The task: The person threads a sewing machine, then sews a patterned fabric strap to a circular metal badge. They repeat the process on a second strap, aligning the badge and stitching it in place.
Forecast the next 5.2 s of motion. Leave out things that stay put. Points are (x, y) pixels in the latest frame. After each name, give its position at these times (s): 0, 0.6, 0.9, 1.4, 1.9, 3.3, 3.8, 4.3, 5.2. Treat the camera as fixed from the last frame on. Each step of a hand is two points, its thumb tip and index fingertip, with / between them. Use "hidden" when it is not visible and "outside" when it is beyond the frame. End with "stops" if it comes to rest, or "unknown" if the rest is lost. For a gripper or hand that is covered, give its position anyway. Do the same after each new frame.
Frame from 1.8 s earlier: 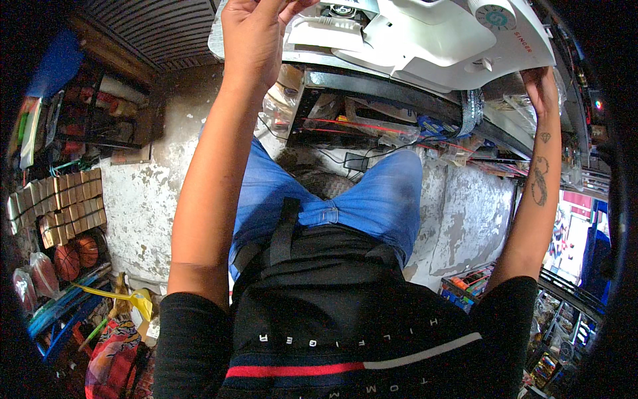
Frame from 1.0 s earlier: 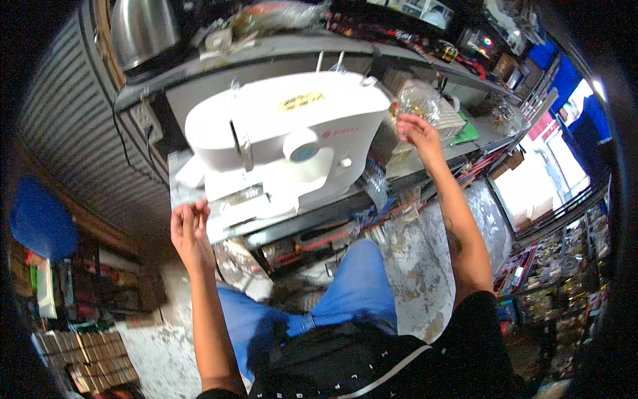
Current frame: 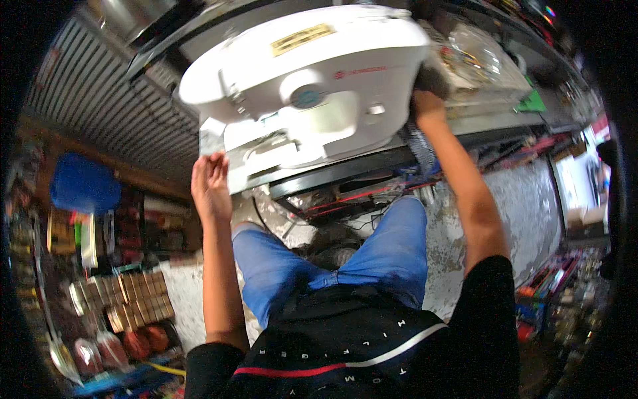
red and blue thread snips: hidden (387, 164) (291, 134) (288, 125) (287, 128) (333, 233) (286, 193) (298, 183) (324, 164)
white sewing machine extension table: (212, 134) (212, 134) (212, 134) (212, 134) hidden hidden (224, 104) (191, 196) (257, 152)
left hand: (199, 162)/(208, 159) (195, 166)/(201, 160) (190, 165)/(196, 160) (192, 163)/(199, 158) (190, 164)/(197, 161) (246, 115)/(245, 101) (229, 118)/(220, 103) (205, 229)/(174, 211) (285, 167)/(227, 151)
right hand: (419, 104)/(415, 102) (386, 162)/(385, 145) (298, 138)/(298, 123) (287, 129)/(293, 115) (285, 131)/(290, 117) (333, 240)/(335, 224) (294, 193)/(281, 184) (284, 172)/(268, 152) (319, 162)/(308, 138)

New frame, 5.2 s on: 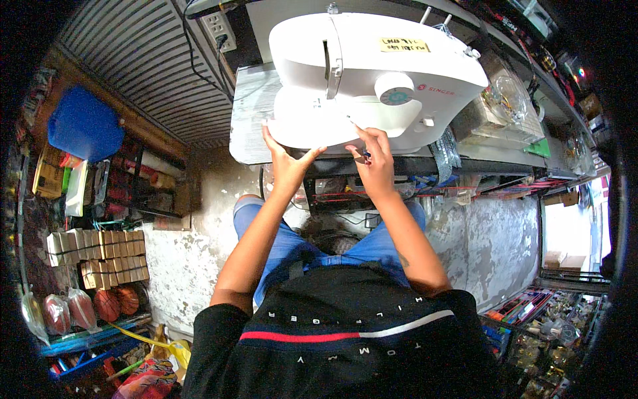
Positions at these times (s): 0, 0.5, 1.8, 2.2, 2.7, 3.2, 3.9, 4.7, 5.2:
red and blue thread snips: (365, 156) hidden hidden hidden hidden (440, 122) stops
left hand: (324, 149)/(267, 118) (332, 148)/(284, 119) (338, 248)/(342, 240) (329, 256)/(329, 252) (337, 242)/(337, 241) (271, 263)/(241, 243) (258, 271)/(260, 260) (394, 284)/(400, 274) (412, 270)/(406, 268)
right hand: (357, 152)/(356, 127) (458, 144)/(461, 132) (438, 125)/(441, 114) (462, 112)/(462, 103) (427, 31)/(426, 28) (455, 224)/(471, 216) (375, 328)/(377, 320) (378, 356)/(384, 343) (403, 308)/(413, 288)

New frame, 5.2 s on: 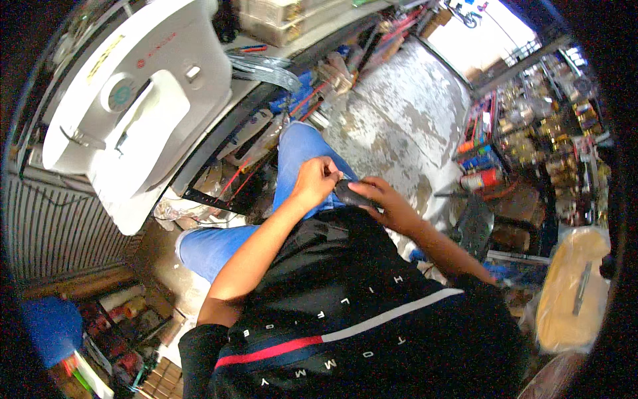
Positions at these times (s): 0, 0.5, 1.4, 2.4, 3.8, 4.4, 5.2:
black and white patterned fabric strap: hidden hidden hidden (247, 88) (78, 249) (177, 281) (157, 253)
small black handheld device: (356, 196) (368, 206) hidden hidden hidden hidden hidden
left hand: (341, 176)/(335, 178) (356, 182)/(355, 180) (324, 214)/(322, 203) (286, 245)/(193, 167) (35, 253)/(29, 219) (162, 285)/(159, 258) (172, 289)/(178, 274)
right hand: (368, 211)/(356, 188) (380, 225)/(373, 192) outside (280, 216)/(266, 218) (136, 253)/(127, 251) (126, 257)/(141, 266) (201, 228)/(207, 240)

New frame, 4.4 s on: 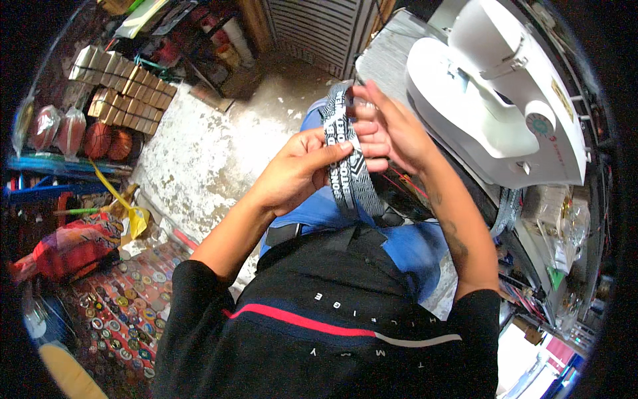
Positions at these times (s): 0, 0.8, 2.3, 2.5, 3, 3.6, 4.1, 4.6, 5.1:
black and white patterned fabric strap: (344, 155) (356, 116) (311, 184) (359, 174) (442, 194) (490, 63) (390, 87) (376, 125) (359, 127)
left hand: (351, 143)/(372, 133) (315, 134)/(328, 137) (357, 195)/(358, 178) (395, 157)/(390, 130) (492, 139)/(487, 88) unknown
right hand: (369, 84)/(343, 96) (393, 176)/(374, 177) (371, 216)/(368, 215) (374, 195)/(376, 170) (460, 216)/(441, 178) (531, 174)/(511, 153) (387, 158)/(377, 139) (383, 117)/(381, 93) (390, 120)/(375, 119)

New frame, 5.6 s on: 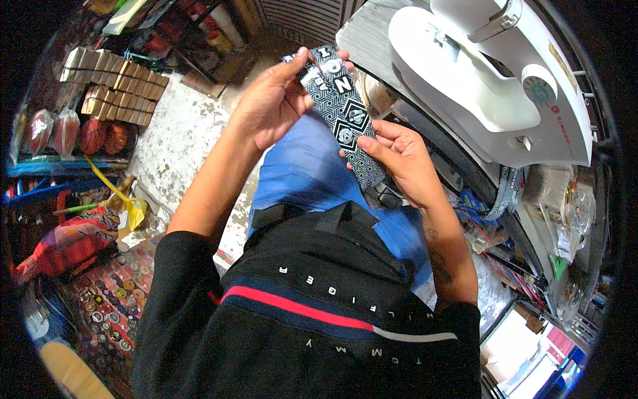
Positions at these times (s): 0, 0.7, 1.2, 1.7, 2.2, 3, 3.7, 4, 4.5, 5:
black and white patterned fabric strap: (339, 108) (356, 97) (364, 98) (366, 101) (367, 103) (429, 169) (478, 155) (471, 148) (453, 125) (380, 66)
left hand: (307, 49)/(339, 56) (364, 91)/(351, 48) (371, 94)/(351, 45) (367, 96)/(352, 43) (366, 94)/(354, 53) (443, 162)/(444, 151) (459, 160)/(455, 159) (453, 151)/(450, 150) (433, 127)/(434, 129) (383, 27)/(389, 26)
right hand: (359, 139)/(348, 128) (387, 130)/(378, 130) (393, 131)/(384, 132) (394, 128)/(385, 130) (402, 131)/(392, 133) (464, 162)/(439, 161) (484, 170)/(482, 171) (476, 159)/(475, 162) (458, 136)/(459, 135) (443, 113)/(459, 83)

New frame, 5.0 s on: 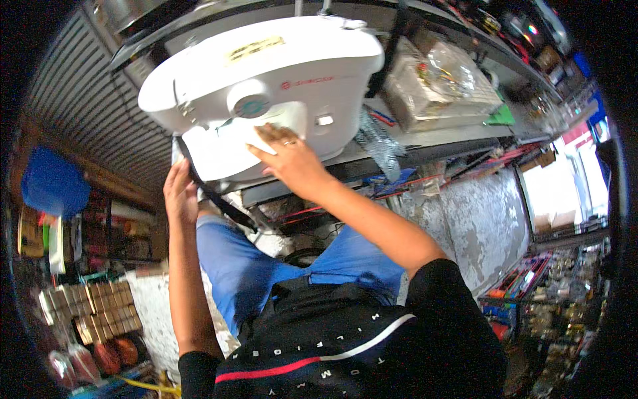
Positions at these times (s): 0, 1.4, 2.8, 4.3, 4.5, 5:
black and white patterned fabric strap: (207, 190) (278, 179) (272, 248) (274, 237) (278, 235) (283, 246)
round gold metal badge: hidden (462, 75) (306, 227) (302, 223) (299, 224) (304, 237)
left hand: (183, 165)/(186, 158) (264, 185)/(259, 193) (253, 244)/(246, 245) (257, 234)/(262, 239) (259, 234)/(264, 239) (276, 247)/(275, 245)
right hand: (268, 171)/(250, 144) (466, 65)/(466, 67) (309, 215)/(281, 201) (309, 220)/(284, 191) (307, 220)/(284, 190) (307, 236)/(280, 203)

